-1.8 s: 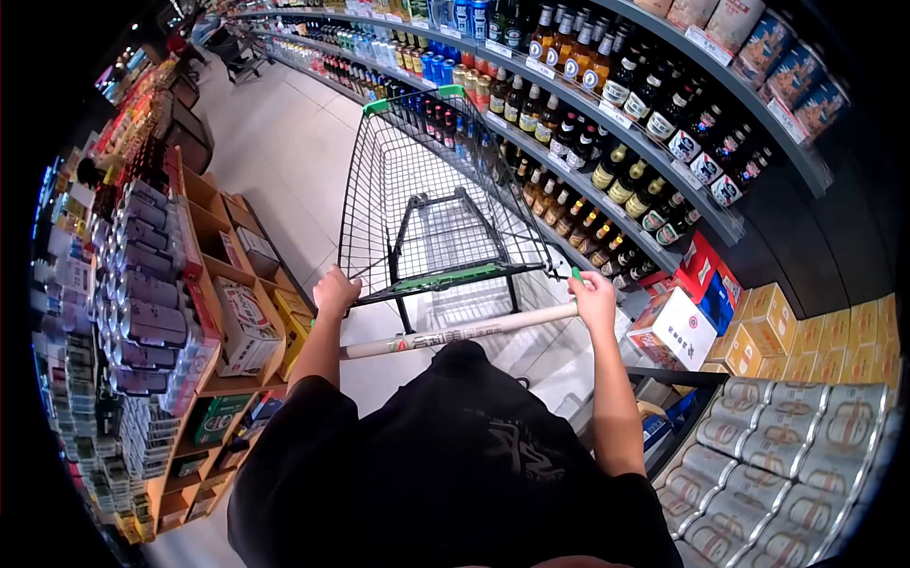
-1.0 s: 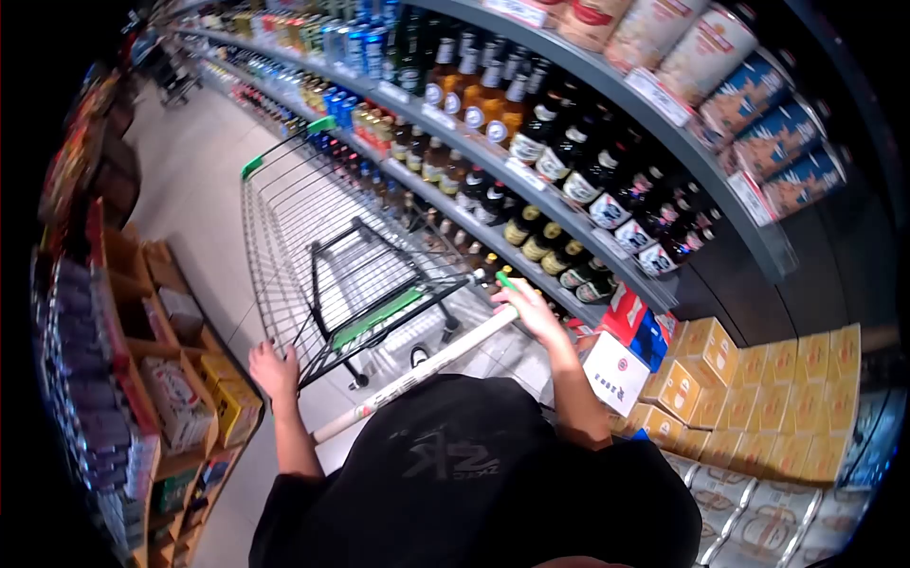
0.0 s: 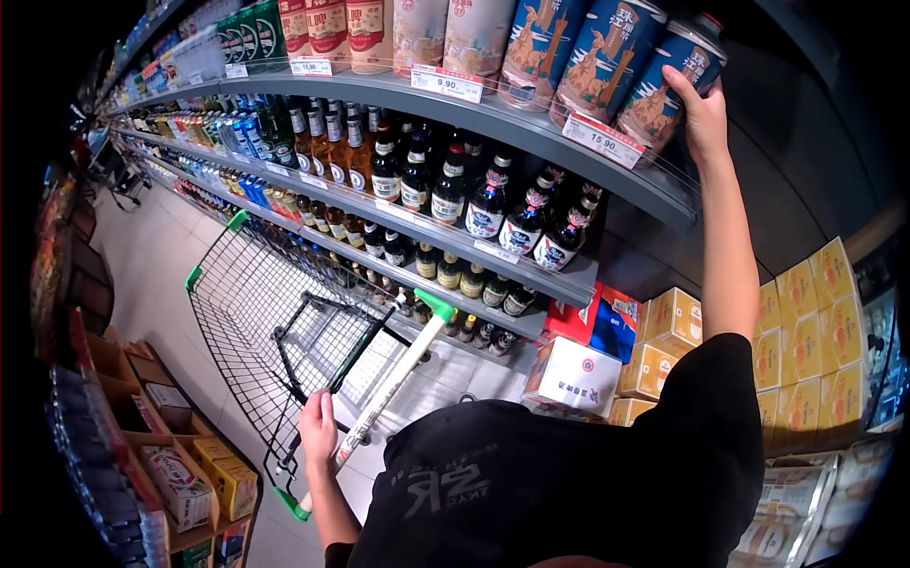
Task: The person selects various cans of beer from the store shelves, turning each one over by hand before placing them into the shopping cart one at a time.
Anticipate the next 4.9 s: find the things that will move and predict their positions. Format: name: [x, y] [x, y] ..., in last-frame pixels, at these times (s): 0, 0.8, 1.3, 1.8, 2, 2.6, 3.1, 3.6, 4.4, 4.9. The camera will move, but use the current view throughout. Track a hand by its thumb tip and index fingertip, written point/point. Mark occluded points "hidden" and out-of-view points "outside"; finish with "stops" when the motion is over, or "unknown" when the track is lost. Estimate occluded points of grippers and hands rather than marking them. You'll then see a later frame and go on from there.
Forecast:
wire shopping cart with green trim: [301, 338] [271, 372] stops
large blue beer can with red cap: [671, 88] [408, 201] [271, 339] [256, 364] [258, 387] [265, 361] [235, 369] [248, 391] [287, 424] [288, 442]
left hand: [327, 396]/[326, 392] [378, 398]/[262, 272] [265, 412]/[322, 331] [256, 398]/[276, 336] [226, 410]/[302, 363] [240, 390]/[284, 348] [224, 389]/[240, 366] [252, 394]/[256, 371] [255, 401]/[270, 420] [262, 416]/[275, 431]
right hand: [665, 71]/[684, 58] [459, 180]/[392, 107] [275, 196]/[204, 258] [207, 246]/[209, 279] [241, 239]/[194, 298] [226, 252]/[225, 263] [198, 300]/[233, 282] [237, 390]/[237, 373] [297, 427]/[281, 413] [297, 446]/[283, 429]

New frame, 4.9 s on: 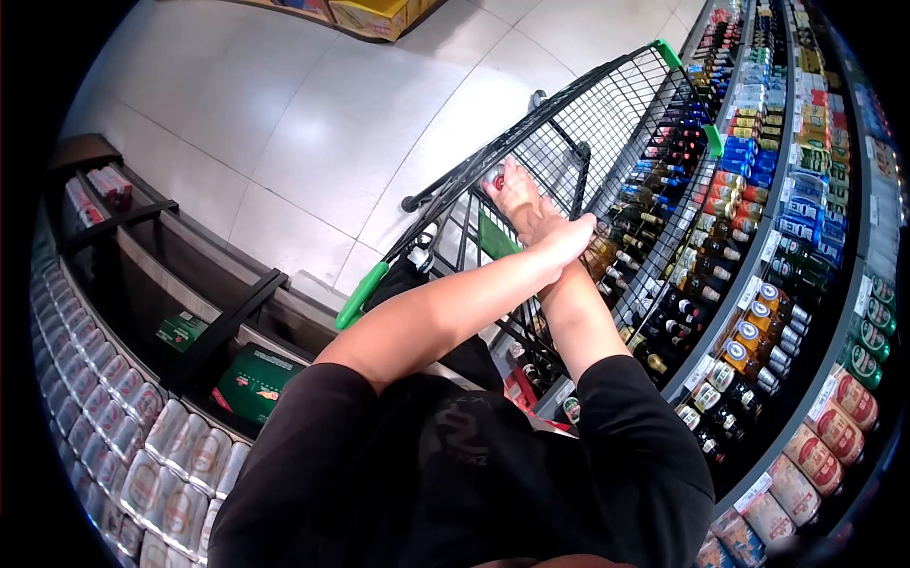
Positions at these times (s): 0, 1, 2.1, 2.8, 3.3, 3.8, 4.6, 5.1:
wire shopping cart with green trim: [555, 206] [565, 195] [558, 183] [550, 168] stops
large blue beer can with red cap: [499, 185] [475, 160] stops
large white illustrated beer can with red cap: [766, 518] [766, 518] [766, 539] [734, 535] [666, 404] [655, 375] [648, 392] [644, 404]
left hand: [587, 225]/[542, 204] [556, 373]/[588, 368] [570, 380]/[582, 365] [668, 505]/[756, 441] [667, 427]/[659, 461] [684, 374]/[676, 415] [675, 398]/[663, 423] [670, 450]/[672, 409]
right hand: [484, 184]/[508, 163] [761, 555]/[765, 561] [786, 546]/[788, 561] outside/[792, 555] [753, 449]/[760, 396] [746, 406]/[723, 350] [730, 423]/[722, 373] [729, 439]/[721, 390]

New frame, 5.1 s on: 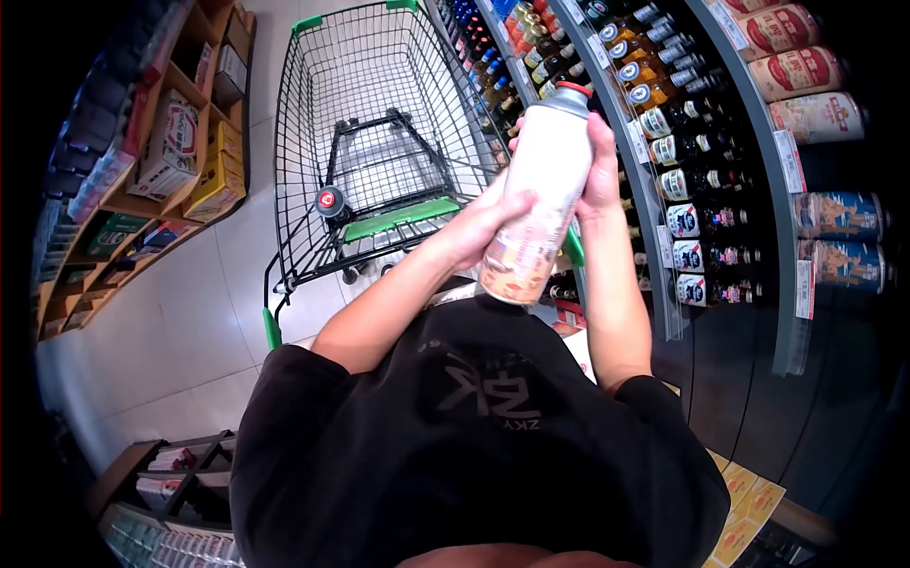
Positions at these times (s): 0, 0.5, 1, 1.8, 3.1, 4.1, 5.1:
wire shopping cart with green trim: [384, 152] [384, 152] [384, 152] [384, 152] [384, 152] [350, 129] [414, 42]
large white illustrated beer can with red cap: [537, 196] [514, 192] [507, 188] [535, 191] [354, 191] [412, 34] [412, 34]
left hand: [532, 185]/[548, 169] [482, 149]/[550, 172] [462, 151]/[551, 200] [494, 157]/[531, 174] [359, 162]/[346, 188] [303, 183]/[276, 170] [334, 91]/[302, 68]
right hand: [599, 117]/[538, 106] [578, 90]/[545, 87] [571, 88]/[547, 98] [559, 86]/[568, 106] [358, 185]/[359, 172] [478, 187]/[483, 170] [512, 84]/[513, 90]

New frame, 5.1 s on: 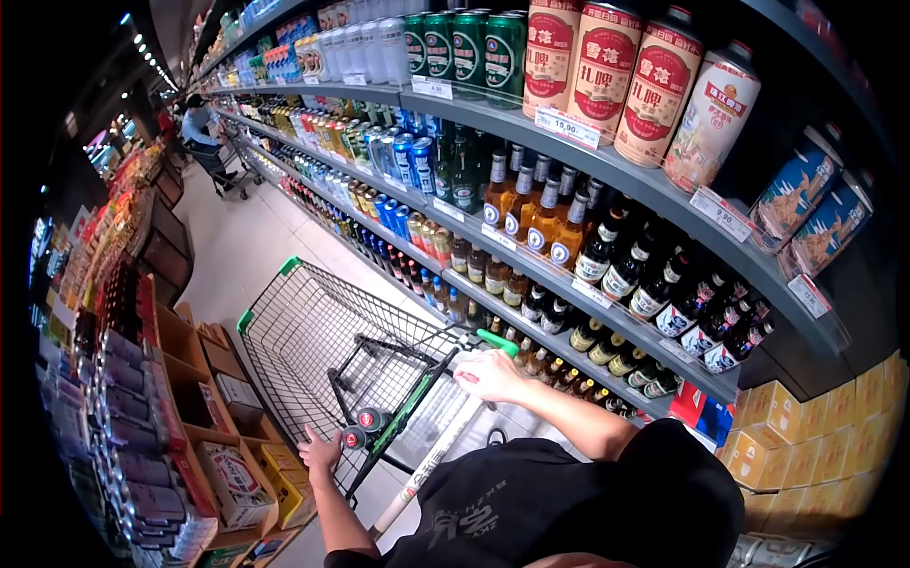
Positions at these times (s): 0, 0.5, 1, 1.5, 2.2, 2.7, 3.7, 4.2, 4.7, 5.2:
wire shopping cart with green trim: [363, 369] [354, 349] [355, 347] [352, 355] [340, 366] stops
large beige and red beer can: [657, 94] [657, 94] [650, 93] [648, 89] [547, 168] [450, 288] [429, 334] [408, 337] [402, 350] [318, 325]
left hand: [340, 438]/[301, 429] [384, 378]/[383, 377] [383, 374]/[381, 370] [390, 389]/[388, 381] [489, 324]/[434, 230] [429, 377]/[495, 318] [413, 373]/[444, 339] [407, 359]/[408, 333] [384, 367]/[412, 341] [328, 359]/[301, 320]
right hand: [459, 380]/[464, 379] [660, 66]/[665, 56] [629, 27]/outside [651, 34]/[662, 3] [545, 125]/[535, 59] [480, 191]/[389, 194] [446, 245]/[375, 271] [394, 257]/[379, 272] [382, 251]/[355, 273] [303, 293]/[321, 285]

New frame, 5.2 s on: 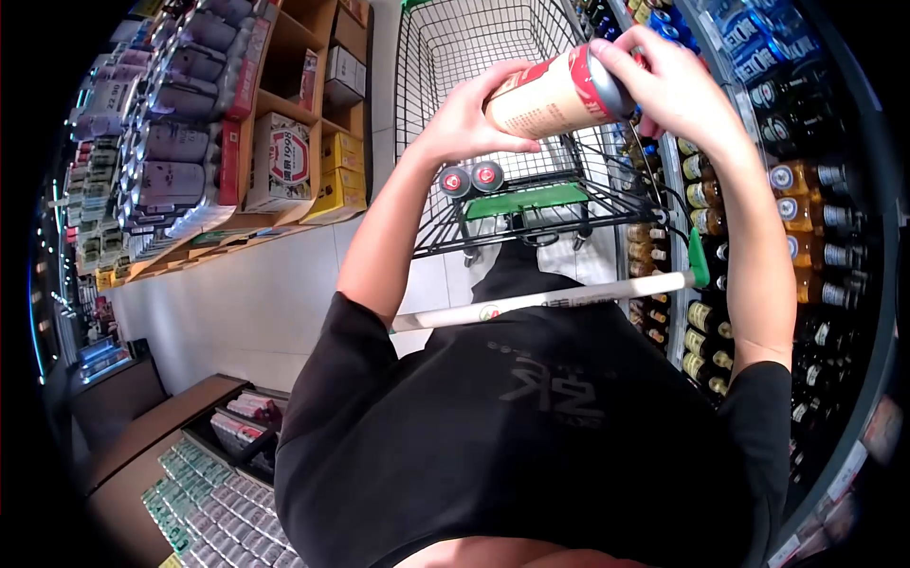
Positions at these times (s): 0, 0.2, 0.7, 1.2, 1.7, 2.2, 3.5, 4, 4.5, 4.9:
wire shopping cart with green trim: [498, 135] [498, 135] [498, 135] [498, 135] [515, 94] [529, 73] [513, 16] [508, 21] [478, 40] [478, 40]
large beige and red beer can: [559, 95] [497, 99] [467, 146] [468, 152] [459, 67] stops
left hand: [538, 149]/[538, 69] [484, 130]/[472, 79] [452, 158]/[447, 136] [462, 168]/[453, 149] [422, 132]/[414, 117] [430, 162]/[392, 131] [521, 83]/[522, 58] [518, 85]/[518, 59] outside outside/[576, 4]
right hand: [597, 52]/[615, 60] [491, 67]/[502, 67] [449, 133]/[458, 120] [462, 151]/[459, 132] [649, 202]/[652, 172] [653, 177]/[657, 165] unknown

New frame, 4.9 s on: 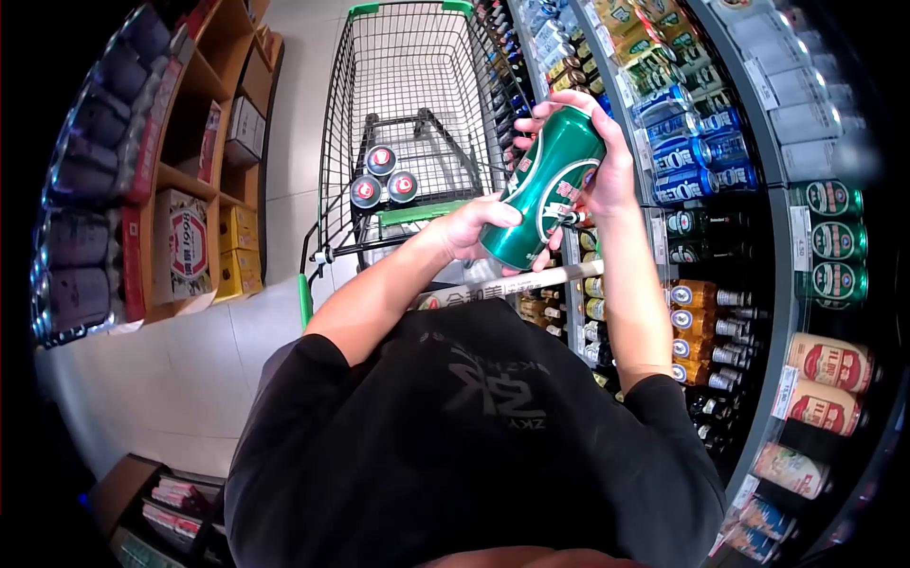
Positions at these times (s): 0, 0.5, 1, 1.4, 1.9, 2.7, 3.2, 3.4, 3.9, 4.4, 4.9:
wire shopping cart with green trim: [412, 142] [412, 142] [412, 142] [412, 142] [412, 142] [412, 142] [412, 142] [412, 142] [412, 142] [439, 132] [473, 113]
green beer can: [543, 186] [514, 182] [511, 185] [506, 192] [498, 199] [484, 147] [430, 184] [433, 199] [428, 205] hidden hidden
left hand: [514, 214]/[566, 213] [479, 146]/[537, 191] [481, 147]/[537, 180] [476, 152]/[533, 186] [478, 153]/[528, 195] [422, 119]/[443, 128] [465, 175]/[446, 167] [457, 184]/[434, 191] [452, 200]/[442, 194] [470, 194]/[449, 185] [516, 209]/[493, 195]
right hand: [598, 104]/[552, 94] [569, 116]/[514, 104] [535, 111]/[502, 123] [528, 113]/[489, 126] [517, 122]/[493, 128] [506, 144]/[515, 133] [438, 192]/[441, 177] [428, 204]/[429, 186] [421, 212]/[419, 189] [557, 157]/[558, 136] [848, 160]/[867, 160]

